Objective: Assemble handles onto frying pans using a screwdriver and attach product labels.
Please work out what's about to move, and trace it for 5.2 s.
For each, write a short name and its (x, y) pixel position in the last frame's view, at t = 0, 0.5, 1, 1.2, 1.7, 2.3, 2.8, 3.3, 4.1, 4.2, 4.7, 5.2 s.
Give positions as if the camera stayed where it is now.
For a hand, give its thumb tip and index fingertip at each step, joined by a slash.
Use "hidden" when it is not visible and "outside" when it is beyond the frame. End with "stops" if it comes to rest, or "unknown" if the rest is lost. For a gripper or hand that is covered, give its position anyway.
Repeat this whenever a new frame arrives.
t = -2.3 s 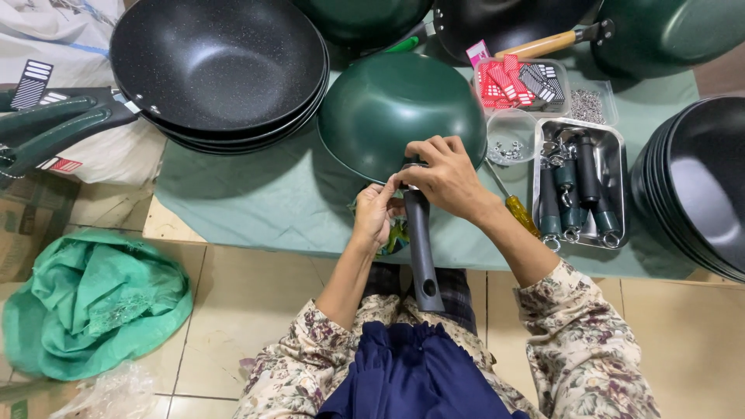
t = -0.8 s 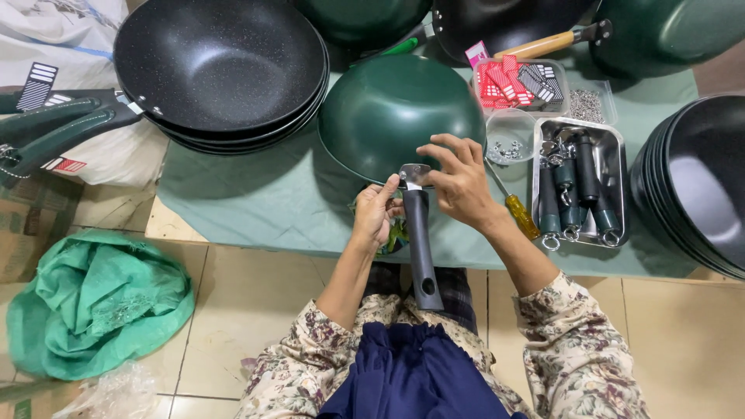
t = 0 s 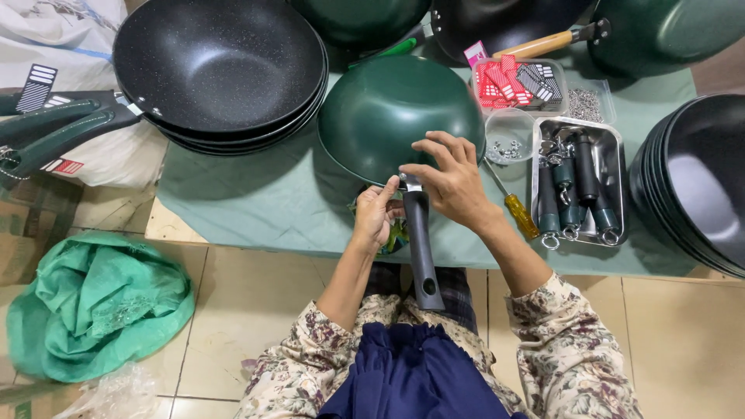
green wok with black speckled interior and handle: (402, 122) (401, 124) (401, 126) (396, 133) (392, 162) (400, 181) (395, 196) (414, 223) (420, 155) (419, 158) (414, 171) (418, 183)
green and yellow plastic packet: (393, 236) (393, 236) (393, 236) (393, 236) (429, 241) (469, 246) (524, 267) stops
left hand: (397, 177)/(394, 191) (395, 178)/(394, 191) (393, 181)/(390, 195) (377, 193)/(374, 206) (351, 221)/(345, 241) (342, 231)/(346, 247) (313, 245)/(320, 252) (303, 255)/(302, 238) (324, 192)/(317, 173) (326, 196)/(318, 176) (334, 214)/(324, 193) (335, 211)/(326, 198)
right hand: (420, 168)/(402, 170) (394, 175)/(406, 174) (395, 179)/(404, 177) (457, 170)/(449, 161) (423, 225)/(426, 209) (478, 217)/(472, 207) (480, 188)/(481, 168) (530, 238)/(517, 221) (515, 111)/(522, 110) (516, 129)/(522, 123) (506, 178)/(517, 153) (520, 178)/(517, 165)

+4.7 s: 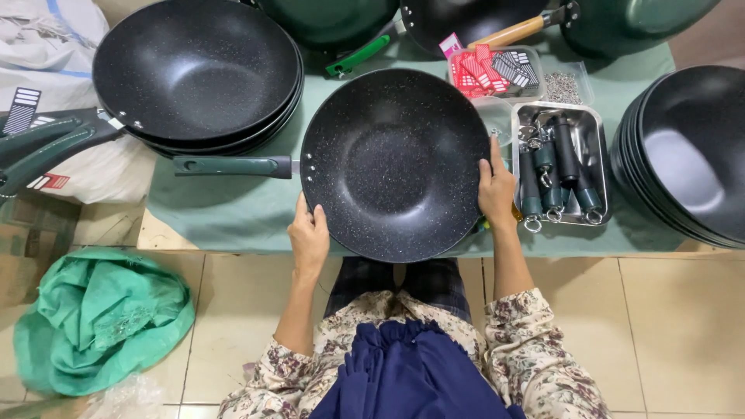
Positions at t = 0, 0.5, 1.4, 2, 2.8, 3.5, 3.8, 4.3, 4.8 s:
green wok with black speckled interior and handle: (395, 164) (400, 176) stops
yellow-handled screwdriver: (497, 195) (497, 195) (497, 195) (515, 219) (455, 212) (344, 159) (348, 160) (346, 151) (351, 145)
left hand: (317, 211)/(306, 192) (319, 209)/(310, 197) (504, 239)/(508, 221) (510, 221)/(507, 202) (304, 235)/(305, 227) (314, 172)/(313, 169) (316, 172)/(313, 169) (316, 176)/(314, 172) (312, 180)/(312, 171)
right hand: (484, 164)/(492, 139) (496, 163)/(493, 151) (510, 224)/(521, 222) (517, 243)/(533, 243) (483, 256)/(475, 221) (392, 179)/(384, 159) (395, 179)/(387, 160) (399, 170)/(383, 154) (398, 144)/(398, 138)

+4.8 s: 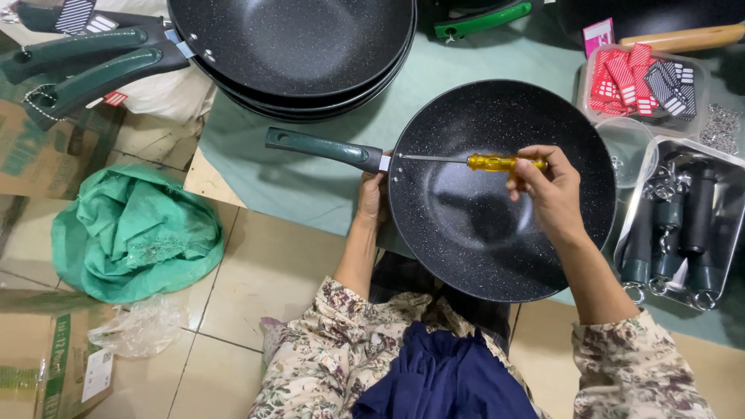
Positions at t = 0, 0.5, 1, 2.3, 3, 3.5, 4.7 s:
right hand: (519, 164)/(519, 153) (518, 180)/(518, 157) (515, 171)/(516, 161) (517, 176)/(514, 162) (520, 187)/(521, 159) (525, 183)/(528, 159) (529, 184)/(526, 171)

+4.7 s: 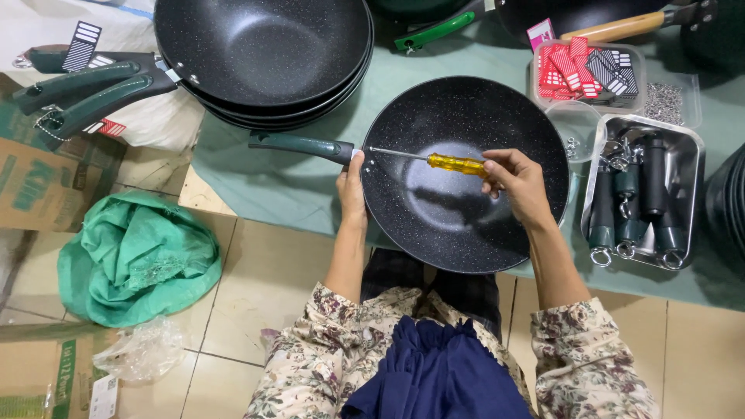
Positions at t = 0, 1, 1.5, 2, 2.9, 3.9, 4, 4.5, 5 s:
left hand: (363, 153)/(365, 163) (362, 155)/(363, 160) (363, 155)/(364, 161) (365, 154)/(366, 161) (361, 173)/(372, 174) stops

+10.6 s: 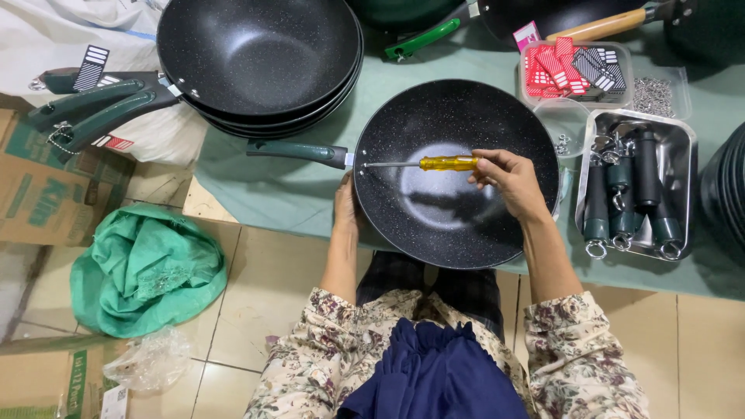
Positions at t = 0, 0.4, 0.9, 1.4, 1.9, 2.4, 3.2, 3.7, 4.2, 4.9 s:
left hand: (358, 171)/(359, 172) (358, 170)/(357, 171) (360, 168)/(360, 171) (348, 172)/(351, 172) (348, 179)/(350, 176) (347, 179)/(351, 175) (345, 178)/(348, 179) (348, 174)/(353, 177) stops
right hand: (476, 162)/(473, 152) (476, 156)/(473, 159) (475, 157)/(474, 167) (475, 167)/(473, 163) (475, 169)/(471, 164) (474, 167)/(470, 163) (470, 173)/(469, 165) (472, 170)/(470, 165) (474, 175)/(468, 170) (470, 182)/(469, 171)

